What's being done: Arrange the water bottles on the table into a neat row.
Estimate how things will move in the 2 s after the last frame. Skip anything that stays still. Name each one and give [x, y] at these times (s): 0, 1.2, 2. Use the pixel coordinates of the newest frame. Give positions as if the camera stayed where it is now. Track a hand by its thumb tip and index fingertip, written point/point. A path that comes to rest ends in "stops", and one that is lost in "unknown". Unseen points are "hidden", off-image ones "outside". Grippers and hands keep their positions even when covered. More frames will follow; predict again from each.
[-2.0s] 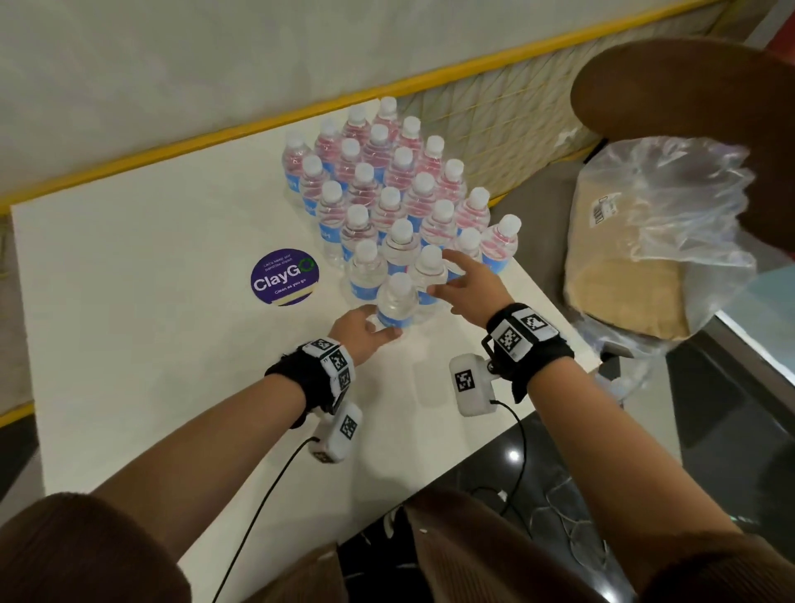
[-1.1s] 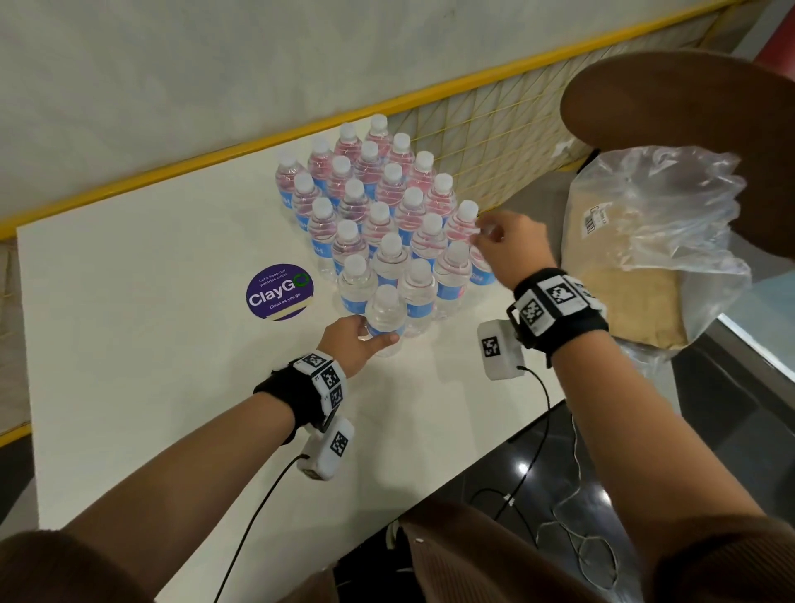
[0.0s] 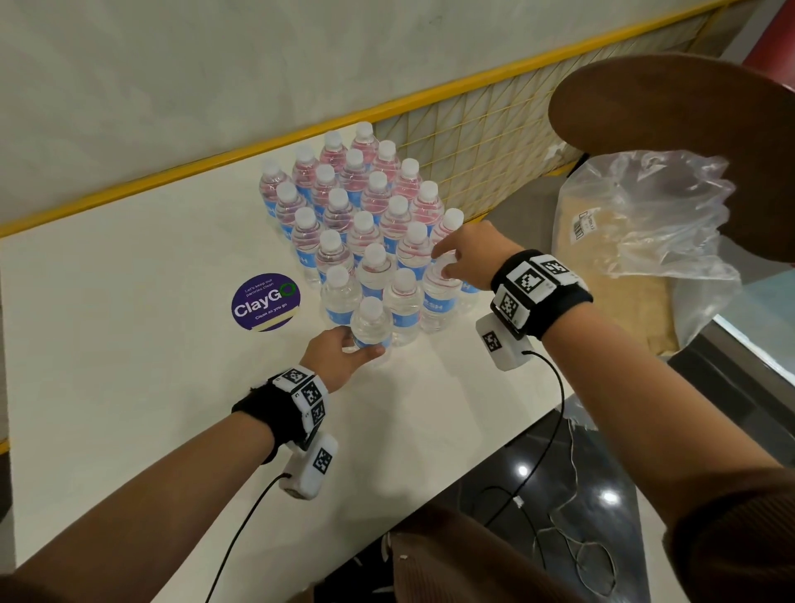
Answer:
right hand: [444, 265]/[434, 251] [397, 293]/[399, 268] [434, 239]/[443, 209]

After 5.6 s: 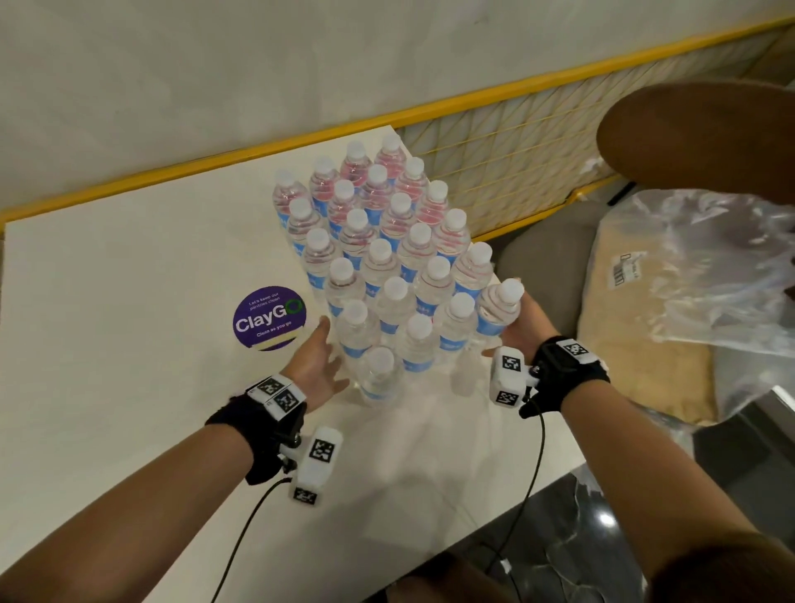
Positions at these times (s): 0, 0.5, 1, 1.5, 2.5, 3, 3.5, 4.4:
left hand: [330, 317]/[344, 324] [393, 416]/[371, 369] [385, 421]/[365, 382] [322, 284]/[319, 273] [313, 341]/[299, 321] [377, 404]/[363, 388] [374, 402]/[353, 359] [386, 369]/[395, 338]
right hand: [496, 272]/[451, 289] [475, 345]/[486, 315] [479, 348]/[484, 314] [480, 348]/[482, 327] [477, 347]/[480, 323] [477, 345]/[480, 318] [478, 338]/[488, 300] [411, 336]/[405, 307]

